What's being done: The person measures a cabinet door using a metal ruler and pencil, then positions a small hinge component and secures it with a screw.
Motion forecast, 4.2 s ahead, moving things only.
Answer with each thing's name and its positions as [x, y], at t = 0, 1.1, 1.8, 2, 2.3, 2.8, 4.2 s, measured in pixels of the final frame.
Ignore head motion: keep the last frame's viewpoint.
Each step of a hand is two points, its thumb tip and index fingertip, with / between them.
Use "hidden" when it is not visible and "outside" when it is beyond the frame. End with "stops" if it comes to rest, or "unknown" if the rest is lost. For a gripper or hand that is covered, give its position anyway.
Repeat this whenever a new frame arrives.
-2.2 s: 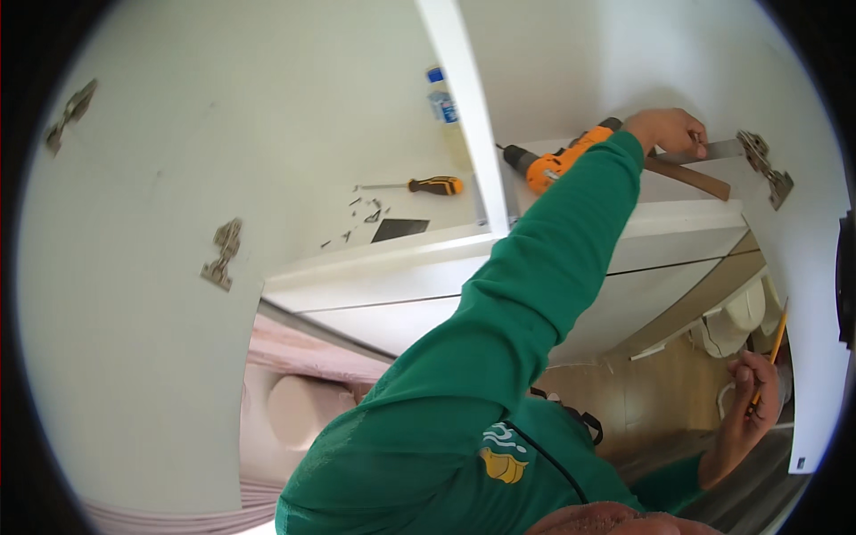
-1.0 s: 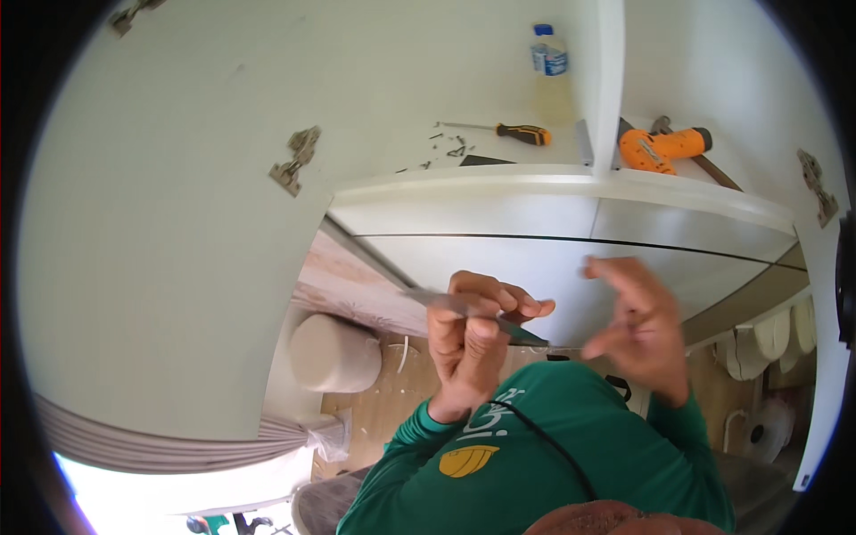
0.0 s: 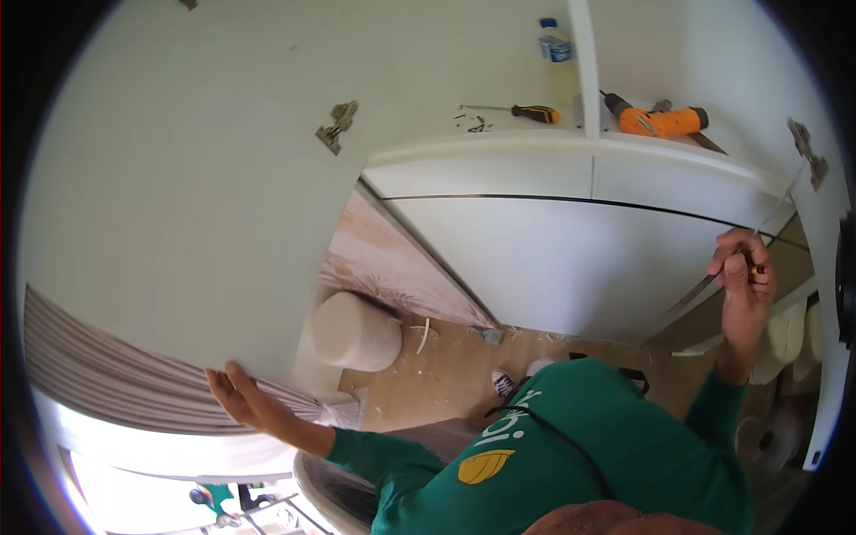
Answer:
metal try square ruler: [756, 234] [678, 163] [731, 182] [736, 137] [698, 99] [672, 94] [690, 126]
yellow pencil: [754, 270] [713, 185] [753, 159] [762, 153] [715, 97] [691, 94] [612, 156]
white cabinet door: [181, 214] [280, 208] [375, 71] [362, 52] [373, 41] [374, 57] [407, 94]
left hand: [226, 368]/[211, 363] [492, 495]/[469, 502] [564, 187]/[519, 145] [586, 143]/[568, 94] [589, 110]/[578, 65] [583, 99]/[579, 54] [588, 95]/[578, 51]
right hand: [728, 253]/[722, 238] [705, 182]/[715, 174] [751, 201]/[760, 197] [751, 152]/[763, 150] [709, 107]/[719, 105] [686, 104]/[690, 90] [616, 179]/[616, 158]

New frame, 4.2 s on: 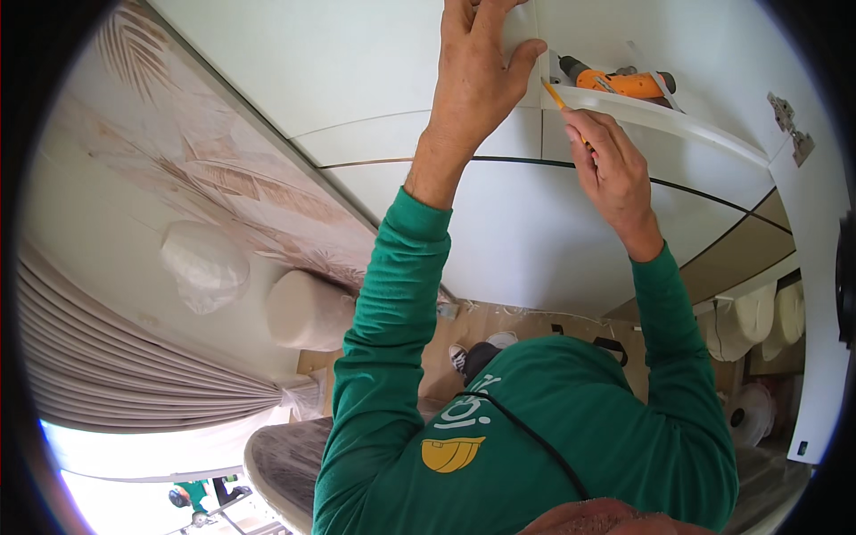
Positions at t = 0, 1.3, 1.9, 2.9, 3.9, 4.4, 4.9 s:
metal try square ruler: [657, 79] [657, 89] [689, 108] [506, 111] [421, 78] stops
yellow pencil: [564, 110] [660, 60] hidden [525, 209] [632, 215] [619, 139] [596, 129]
white cabinet door: [341, 53] outside [180, 169] [164, 212] stops
left hand: [536, 41]/outside [529, 71]/[544, 20] [284, 339]/[273, 309] [524, 112]/[518, 114] [512, 84]/[510, 80] stops
right hand: [569, 135]/[569, 110] [656, 75]/[670, 70] [687, 63]/[687, 50] [504, 200]/[511, 178] [659, 170]/[590, 184] [594, 121]/[584, 108] [561, 112]/[568, 107]

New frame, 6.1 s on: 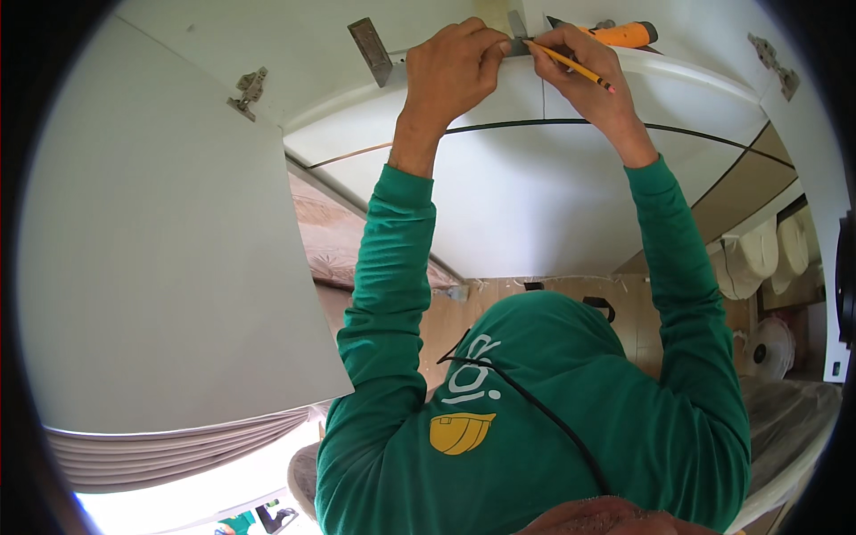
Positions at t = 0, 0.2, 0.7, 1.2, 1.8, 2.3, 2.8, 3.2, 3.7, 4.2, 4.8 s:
metal try square ruler: [403, 59] [402, 59] [402, 59] [401, 58] [388, 81] [398, 233] [440, 437] outside outside [394, 534] [392, 531]
yellow pencil: [570, 64] [569, 64] [568, 64] [568, 63] [679, 68] [631, 52] [476, 62] [443, 136] [467, 170] [445, 205] [428, 219]
left hand: [502, 44]/[500, 47] [501, 44]/[500, 46] [502, 44]/[499, 47] [502, 45]/[500, 45] [497, 46]/[494, 48] [493, 128]/[494, 120] [506, 278]/[498, 270] [378, 417]/[375, 420] [354, 427]/[355, 432] [341, 420]/[323, 420] [336, 422]/[309, 422]
right hand: [531, 51]/[541, 47] [530, 51]/[542, 49] [529, 51]/[543, 49] [530, 51]/[544, 49] [640, 37]/[637, 31] [587, 35]/[585, 29] [430, 68]/[424, 65] [405, 169]/[397, 160] [444, 206]/[436, 198] [426, 250]/[421, 241] [409, 265]/[405, 256]

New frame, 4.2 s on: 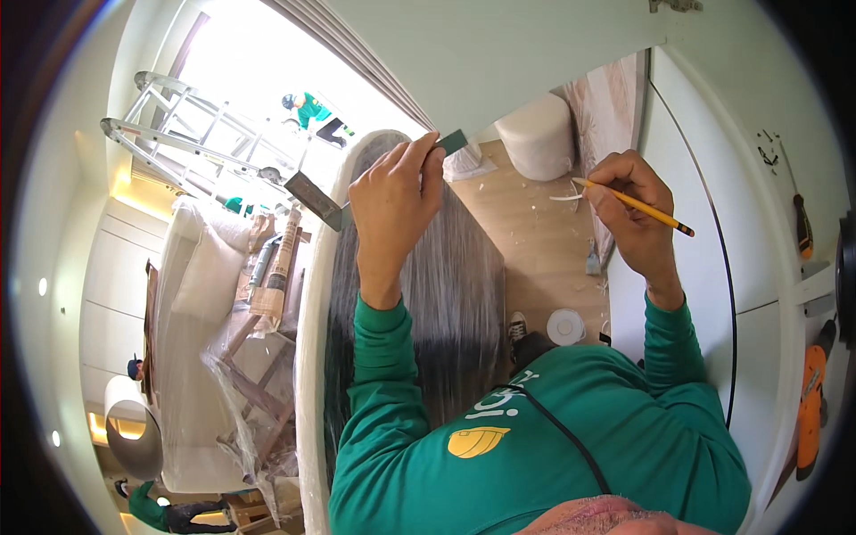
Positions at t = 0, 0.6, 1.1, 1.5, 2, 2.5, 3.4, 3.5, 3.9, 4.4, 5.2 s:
yellow pencil: [635, 205] [620, 190] [555, 154] [524, 153] [528, 154] [531, 151] [515, 148] [505, 147] [499, 151] [498, 156] [493, 157]
left hand: [437, 151]/[433, 139] [435, 149]/[428, 130] stops
right hand: [592, 192]/[598, 186] [577, 180]/[583, 175] [515, 149]/[519, 143] [490, 143]/[492, 132] [492, 145]/[493, 133] [493, 143]/[493, 131] [481, 141]/[482, 126] [474, 141]/[478, 126] [471, 143]/[475, 128] stops

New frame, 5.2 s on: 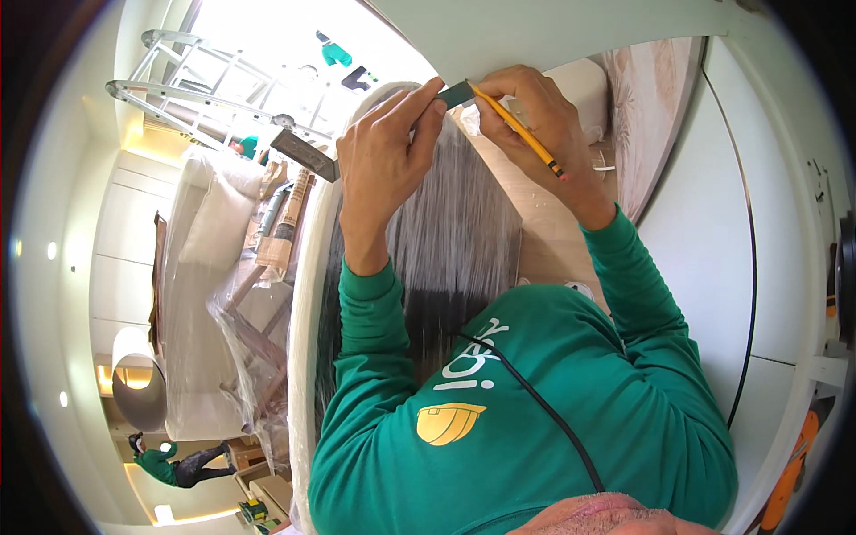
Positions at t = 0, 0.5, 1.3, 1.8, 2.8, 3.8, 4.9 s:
metal try square ruler: [342, 163] [345, 181] [555, 220] [664, 261] [668, 349] hidden [730, 242]
yellow pencil: [516, 127] [586, 161] [605, 274] [637, 312] [624, 385] [632, 407] [654, 500]
white cabinet door: [535, 27] [535, 27] [535, 27] [535, 27] [535, 27] outside hidden
left hand: [438, 106]/[437, 89] [429, 121]/[428, 102] [537, 196]/[540, 184] [675, 252]/[679, 259] [673, 365]/[680, 373] [510, 71]/[519, 73] [775, 274]/[764, 258]
right hand: [487, 110]/[495, 93] [543, 127]/[546, 124] [574, 262]/[576, 257] [625, 288]/[631, 291] [632, 337]/[630, 345] [651, 348]/[660, 349] [700, 483]/[710, 455]

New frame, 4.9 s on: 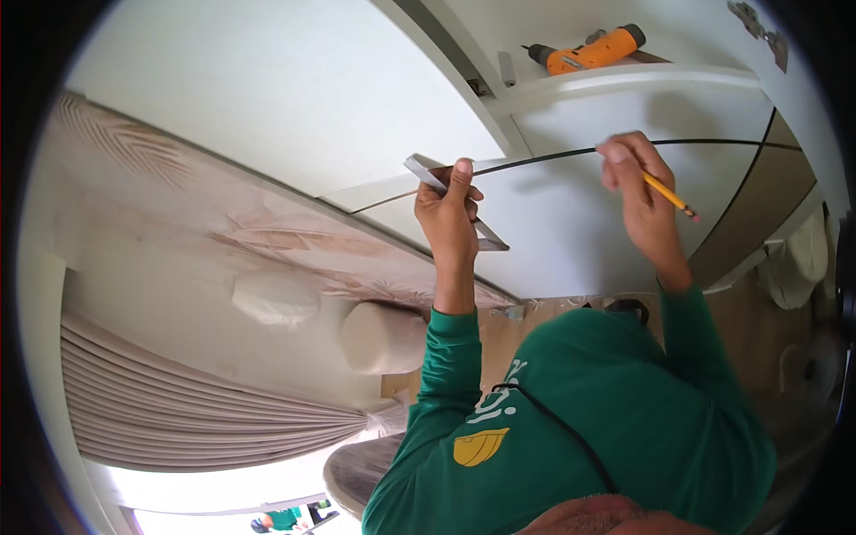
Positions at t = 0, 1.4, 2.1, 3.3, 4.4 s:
metal try square ruler: [455, 203] [468, 186] [474, 185] [474, 180] [481, 175]
yellow pencil: [655, 185] [529, 131] [543, 128] [547, 132] [560, 132]
white cabinet door: [274, 87] [308, 97] [334, 123] [325, 119] [330, 102]
left hand: [463, 159]/[460, 170] [447, 148]/[444, 153] [433, 156]/[448, 156] [431, 145]/[445, 144] [450, 127]/[459, 130]
right hand: [619, 151]/[601, 157] [508, 128]/[511, 111] [513, 116]/[516, 99] [514, 113]/[522, 101] [529, 122]/[530, 101]

